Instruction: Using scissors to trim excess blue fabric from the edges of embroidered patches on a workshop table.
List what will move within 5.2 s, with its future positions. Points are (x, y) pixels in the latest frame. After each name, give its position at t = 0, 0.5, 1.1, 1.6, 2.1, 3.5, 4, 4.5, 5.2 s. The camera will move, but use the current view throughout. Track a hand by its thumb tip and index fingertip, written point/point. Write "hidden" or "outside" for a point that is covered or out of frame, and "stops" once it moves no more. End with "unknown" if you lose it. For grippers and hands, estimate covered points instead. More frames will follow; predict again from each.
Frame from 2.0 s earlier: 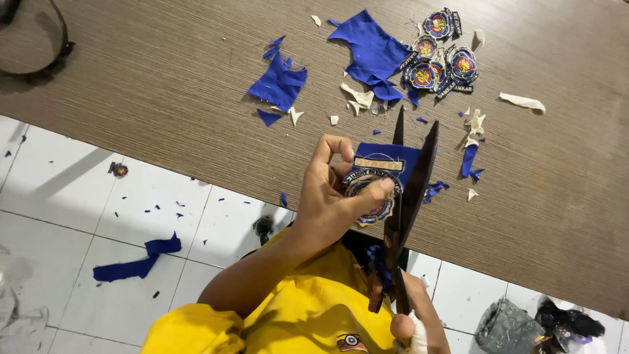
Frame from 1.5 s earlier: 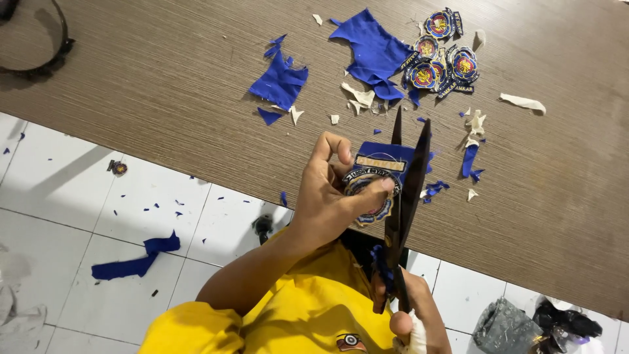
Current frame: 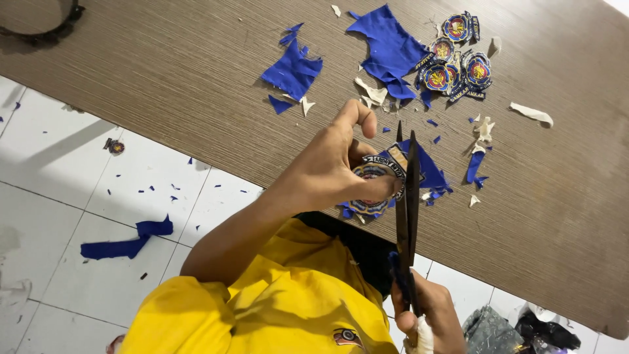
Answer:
large black scissors: (406, 234) (405, 234) (406, 233) (407, 233) (411, 244) (411, 234) (409, 239) (404, 247) (407, 245)
embroidered patch with blue fabric edge: (377, 182) (380, 182) (382, 182) (381, 190) (420, 207) (426, 214) (390, 199) (384, 215) (386, 218)
left hand: (392, 186)/(371, 138) (397, 191)/(378, 146) (398, 190)/(379, 144) (412, 182)/(401, 152) (420, 188)/(404, 185) (407, 199)/(391, 205) (393, 182)/(393, 168) (392, 181)/(398, 170) (391, 182)/(402, 173)
right hand: (406, 315)/(399, 311) (419, 321)/(390, 303) (411, 313)/(390, 301) (408, 314)/(392, 302) (412, 318)/(392, 281) (396, 307)/(378, 288) (392, 308)/(379, 298) (400, 328)/(383, 285) (401, 314)/(377, 295)

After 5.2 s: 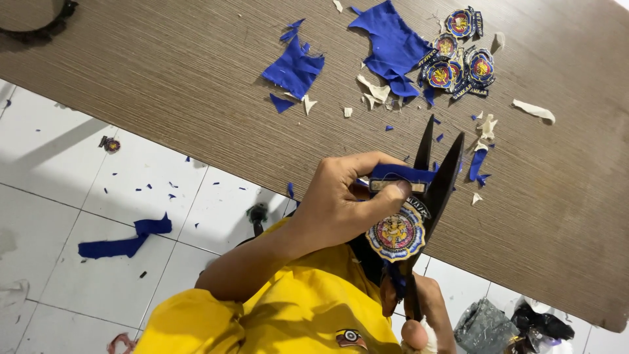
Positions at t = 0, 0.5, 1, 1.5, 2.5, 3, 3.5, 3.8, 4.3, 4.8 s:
large black scissors: (417, 250) (418, 250) (415, 250) (410, 247) (528, 211) (521, 215) (502, 208) (467, 218) (433, 241) (429, 238)
embroidered patch with blue fabric edge: (397, 224) (394, 224) (395, 224) (396, 221) (420, 212) (416, 213) (418, 201) (402, 168) (401, 175) (399, 174)
small blue fabric scrap: hidden hidden hidden hidden (374, 162) (375, 153) (376, 144) stops
left hand: (403, 188)/(413, 178) (411, 192)/(410, 183) (410, 191)/(410, 184) (411, 188)/(413, 184) (395, 170)/(390, 129) (422, 175)/(406, 184) (449, 210)/(440, 221) (430, 180)/(421, 179) (429, 195)/(421, 198) (428, 196)/(421, 196)
right hand: (413, 321)/(386, 299) (412, 328)/(386, 296) (416, 327)/(387, 308) (405, 319)/(393, 308) (423, 229)/(443, 242) (420, 229)/(438, 241) (411, 233)/(423, 234) (452, 298)/(418, 268) (459, 330)/(421, 309) (455, 330)/(428, 308)

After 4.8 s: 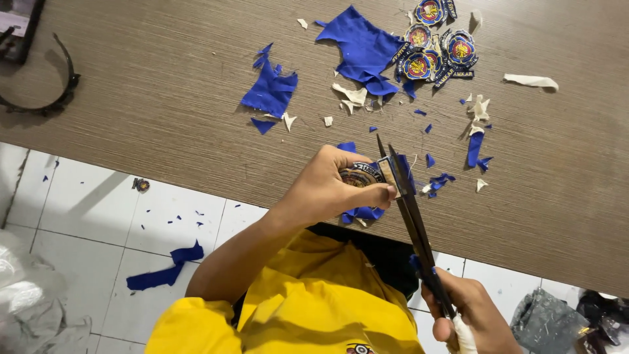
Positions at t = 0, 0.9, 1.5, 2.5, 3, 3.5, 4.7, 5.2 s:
large black scissors: (418, 234) (417, 231) (417, 229) (418, 229) (419, 230) (419, 227) (439, 210) (435, 211)
embroidered patch with blue fabric edge: (365, 176) (368, 181) (369, 193) (370, 201) (372, 201) (370, 200) (378, 173) (402, 162)
left hand: (395, 194)/(392, 194) (395, 195)/(385, 204) (391, 179)/(385, 178) (394, 189)/(390, 183) (398, 190)/(392, 185) (397, 188)/(396, 179) (383, 164)/(380, 149) (381, 151)/(379, 136)
right hand: (446, 328)/(431, 307) (421, 313)/(432, 303) (433, 316)/(431, 302) (439, 323)/(425, 305) (440, 321)/(423, 305) (430, 319)/(426, 304) (415, 280)/(427, 280) (429, 263)/(419, 276)

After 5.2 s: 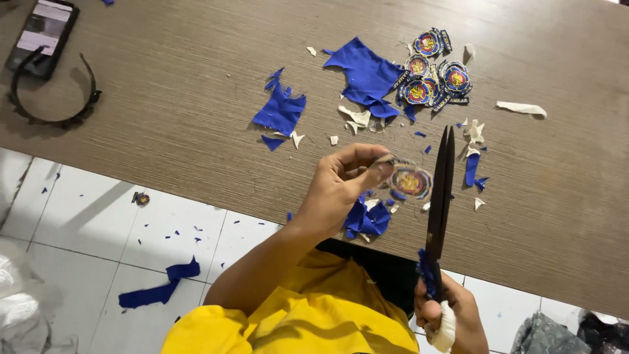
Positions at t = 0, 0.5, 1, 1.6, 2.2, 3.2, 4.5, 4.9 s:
large black scissors: (436, 228) (411, 249) (418, 238) (420, 235) (422, 233) (418, 236) (410, 235) (409, 229)
embroidered patch with blue fabric edge: (408, 179) (413, 156) (435, 171) (425, 177) (426, 177) (412, 173) (409, 147) (403, 144)
left hand: (389, 169)/(386, 155) (387, 174)/(387, 156) (388, 193)/(393, 164) (392, 189)/(397, 172) (398, 189)/(402, 173) (401, 193)/(404, 176) (391, 177)/(392, 159) (394, 175)/(390, 166)
right hand: (431, 279)/(422, 292) (425, 317)/(399, 305) (444, 322)/(414, 309) (447, 321)/(432, 313) (447, 319)/(432, 308) (446, 323)/(416, 310) (432, 317)/(404, 307) (428, 309)/(407, 302)

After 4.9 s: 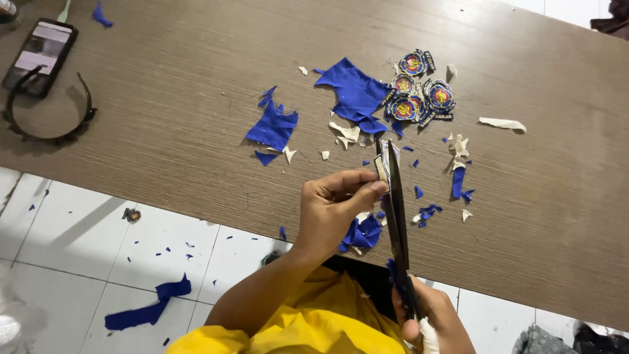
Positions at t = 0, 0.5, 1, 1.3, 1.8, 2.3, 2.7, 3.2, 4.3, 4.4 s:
large black scissors: (398, 241) (403, 242) (401, 242) (402, 249) (506, 208) (554, 225) (541, 219) (540, 223) (530, 211) (519, 209)
embroidered patch with blue fabric edge: (389, 159) (396, 160) (394, 163) (398, 158) (414, 232) (432, 243) (425, 239) (425, 240) (424, 237) (418, 234)
left hand: (381, 189)/(378, 180) (384, 192)/(382, 182) (381, 189)/(379, 182) (376, 185)/(372, 174) (395, 215)/(399, 203) (385, 217)/(385, 180) (422, 265)/(425, 224) (399, 206)/(402, 204) (383, 220)/(382, 220) (417, 263)/(411, 203)
right hand: (417, 319)/(399, 313) (419, 324)/(407, 317) (408, 319)/(404, 313) (423, 332)/(397, 319) (446, 268)/(437, 250) (473, 254)/(469, 253) (432, 251)/(435, 251) (437, 257)/(443, 256) (436, 242)/(457, 246) (427, 244)/(445, 242)

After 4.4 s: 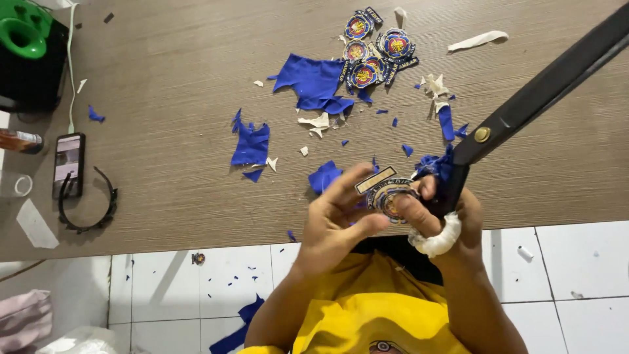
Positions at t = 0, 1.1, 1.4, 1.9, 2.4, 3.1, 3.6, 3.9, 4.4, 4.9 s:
large black scissors: (486, 133) (540, 128) (555, 135) (563, 117) (550, 111) (457, 97) (512, 86) (453, 112) (431, 185) (406, 213)
embroidered patch with blue fabric edge: (390, 197) (411, 189) (417, 188) (418, 171) (412, 167) (388, 184) (406, 155) (377, 167) (325, 163) (344, 177)
left hand: (390, 226)/(369, 170) (384, 211)/(390, 205) (366, 221)/(376, 215) (392, 202)/(379, 151) (396, 206)/(384, 159) (363, 193)/(366, 203) (280, 228)/(341, 158) (365, 193)/(368, 159) (330, 166)/(319, 138) (354, 174)/(338, 163)
right hand: (408, 202)/(426, 194) (414, 187)/(446, 188) (424, 184)/(454, 193) (428, 167)/(453, 180) (425, 173)/(453, 177) (410, 176)/(412, 171) (423, 153)/(441, 151) (380, 182)/(399, 183) (453, 271)/(416, 241) (424, 282)/(415, 270)

